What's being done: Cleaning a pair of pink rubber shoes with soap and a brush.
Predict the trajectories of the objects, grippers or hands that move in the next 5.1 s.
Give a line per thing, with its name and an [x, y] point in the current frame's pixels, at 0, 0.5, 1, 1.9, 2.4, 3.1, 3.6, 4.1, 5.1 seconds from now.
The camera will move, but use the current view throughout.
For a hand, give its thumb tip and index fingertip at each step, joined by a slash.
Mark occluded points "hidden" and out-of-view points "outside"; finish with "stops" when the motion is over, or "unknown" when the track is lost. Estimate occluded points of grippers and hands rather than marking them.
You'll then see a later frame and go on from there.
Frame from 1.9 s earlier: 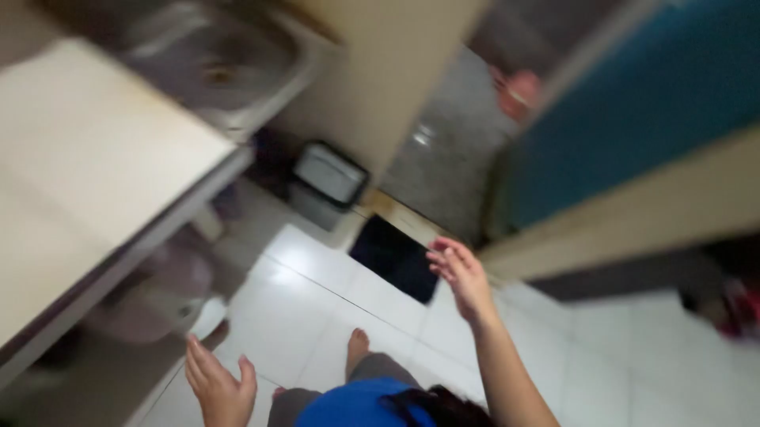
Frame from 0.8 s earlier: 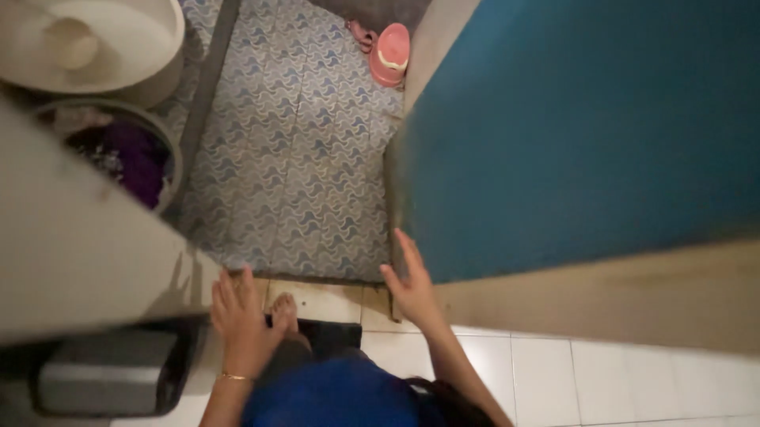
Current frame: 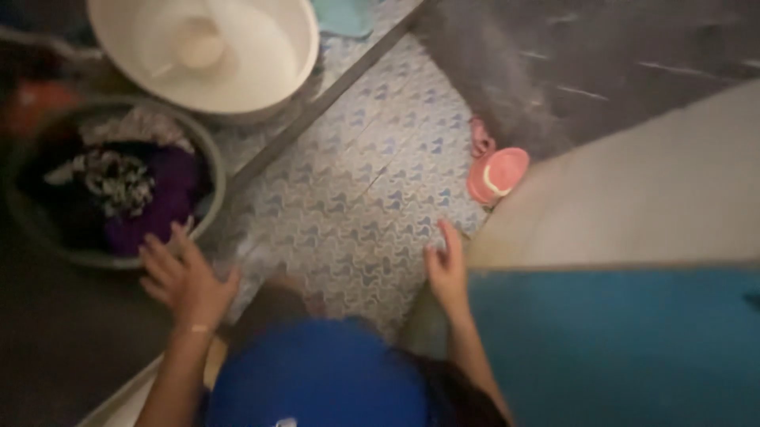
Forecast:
cream plastic water dipper: [198, 45] [198, 45] [198, 45] [233, 37] [218, 73] [320, 136] [346, 140] [357, 48] [242, 60]
left hand: [238, 269]/[171, 225] [227, 164]/[163, 128] [224, 133]/[171, 127] [205, 114]/[171, 111] [244, 152]/[223, 148] [283, 175]/[286, 182] [281, 176]/[290, 184] [344, 93]/[340, 107] [282, 81]/[276, 87]
right hand: [425, 252]/[439, 228] [377, 132]/[378, 111] [281, 94]/[277, 86] [230, 84]/[240, 78] [264, 96]/[259, 95] [366, 162]/[359, 149] [387, 168]/[378, 154] [374, 104]/[378, 94] [304, 55]/[302, 61]

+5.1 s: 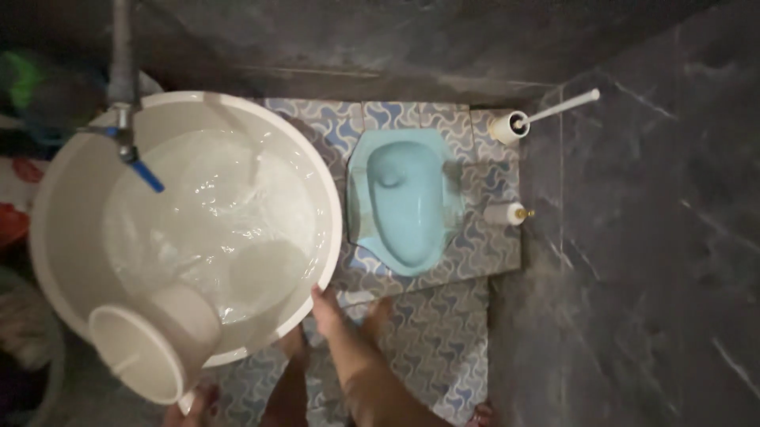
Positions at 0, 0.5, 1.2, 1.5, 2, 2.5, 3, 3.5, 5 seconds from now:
large white plastic basin: [188, 228] [231, 229] [349, 250] [346, 248] [405, 242] stops
cream plastic water dipper: [152, 344] [237, 313] [331, 274] [373, 259] [380, 263] stops
pink rubber shoe: outside outside outside outside outside outside outside outside [310, 388]
pink rubber shoe: outside outside outside outside outside outside outside outside [330, 379]
left hand: [204, 368]/[202, 358] [282, 353]/[280, 355] [358, 324]/[342, 330] [382, 304]/[370, 299] [383, 290]/[357, 271] [376, 337]/[343, 309] [366, 398]/[336, 370] outside/[388, 406] outside
right hand: [312, 281]/[312, 276] [355, 256]/[349, 257] [457, 264]/[449, 266] [462, 273]/[455, 276] [459, 297]/[461, 285] [428, 310]/[424, 300] [452, 321]/[452, 306] [432, 291]/[430, 279] outside

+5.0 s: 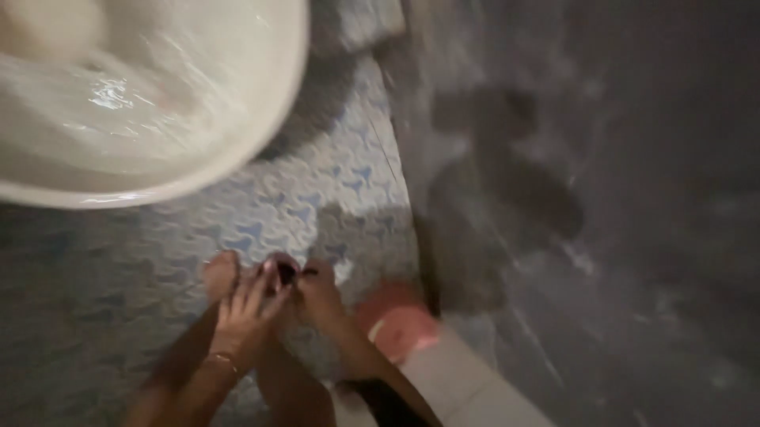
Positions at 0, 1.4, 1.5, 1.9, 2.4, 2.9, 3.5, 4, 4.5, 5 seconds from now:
pink rubber shoe: [264, 275] [210, 205] [212, 194] [214, 158] [199, 156] stops
pink rubber shoe: [284, 273] [247, 185] [252, 176] [249, 150] [238, 149] stops
white soap bottle with gold pump: [458, 138] [458, 138] [458, 138] [458, 138] [458, 138] [458, 138] [458, 138] [488, 160] [476, 163] [446, 198]
left hand: [269, 304]/[281, 270] [196, 186]/[193, 189] [196, 167]/[199, 168] [206, 165]/[195, 144] [199, 197]/[187, 171] [280, 177]/[287, 140] [392, 196]/[397, 166] [398, 192]/[403, 163] [374, 198]/[367, 167] [312, 210]/[298, 172]
right hand: [294, 283]/[300, 280] [240, 177]/[238, 179] [239, 168]/[235, 170] [243, 160]/[235, 144] [289, 183]/[296, 171] [398, 281]/[408, 277] [476, 214]/[483, 208] [483, 189]/[489, 177] [484, 180]/[486, 183] [476, 213]/[482, 216]

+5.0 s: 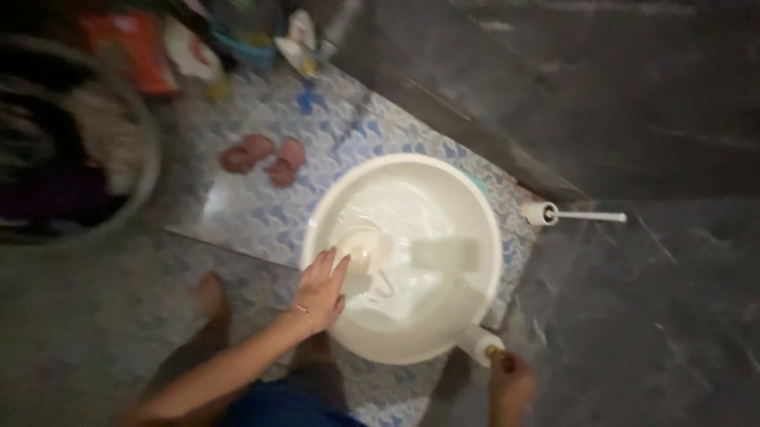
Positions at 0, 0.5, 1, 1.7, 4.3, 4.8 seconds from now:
white soap bottle with gold pump: [480, 344] [288, 227] [320, 172] [319, 164] stops
left hand: [342, 298]/[346, 255] [174, 246]/[152, 206] [170, 229]/[155, 202] [212, 89]/[191, 81] [232, 93]/[224, 82] [241, 103]/[238, 91]
right hand: [499, 356]/[503, 360] [315, 229]/[324, 230] [322, 167]/[327, 169] [325, 35]/[321, 11] outside unknown

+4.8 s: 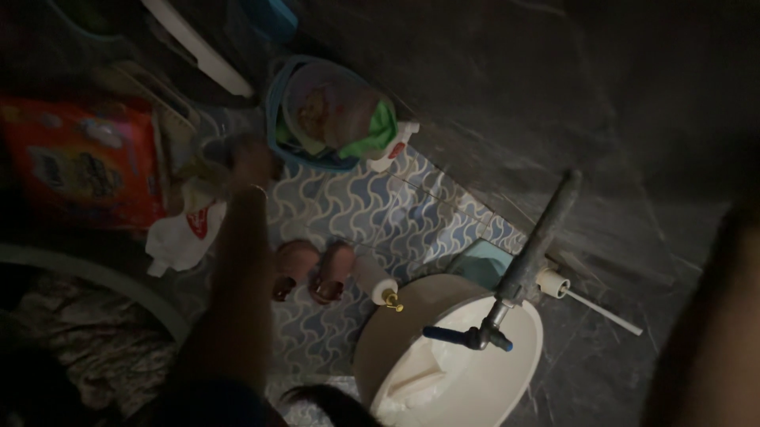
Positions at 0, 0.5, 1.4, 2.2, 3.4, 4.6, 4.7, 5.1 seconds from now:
pink rubber shoe: [334, 273] [334, 273] [334, 273] [334, 273] [339, 274] hidden hidden [362, 324]
white soap bottle with gold pump: [379, 286] [379, 286] [379, 286] [379, 286] [379, 286] [388, 293] [389, 293] [392, 330]
black scrub brush: hidden [293, 246] [405, 289] [351, 275] [261, 228] stops
faucet handle with blue tip: [496, 338] [497, 340] [498, 345] [508, 348] [508, 348] [500, 341] [505, 347] [501, 335]
left hand: [259, 156]/[255, 137] [309, 253]/[307, 267] [406, 279]/[404, 290] [359, 282]/[349, 267] [306, 278]/[287, 255] [474, 349]/[502, 331] [475, 354]/[501, 341] [428, 315]/[431, 299]

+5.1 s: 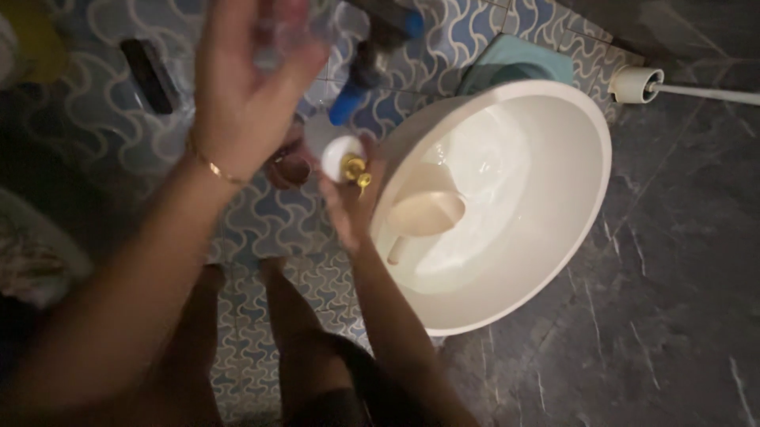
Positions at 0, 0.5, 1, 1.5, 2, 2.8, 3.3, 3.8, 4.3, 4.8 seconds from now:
pink rubber shoe: [291, 160] [291, 160] [291, 160] [326, 165] [350, 267] outside outside outside [252, 351] [154, 296]
white soap bottle with gold pump: [344, 160] [294, 253] [325, 269] [352, 326] outside hidden outside outside outside [345, 111]
left hand: [318, 80]/[308, 44] [295, 274]/[298, 230] [298, 239]/[298, 207] [314, 167]/[313, 164] [311, 231]/[323, 223] outside outside outside/[320, 418] [231, 313]/[239, 285] [176, 282]/[190, 252]
right hand: [323, 174]/[365, 143] [289, 283]/[325, 230] [319, 297]/[337, 247] [348, 344]/[368, 288] outside/[490, 379] unknown

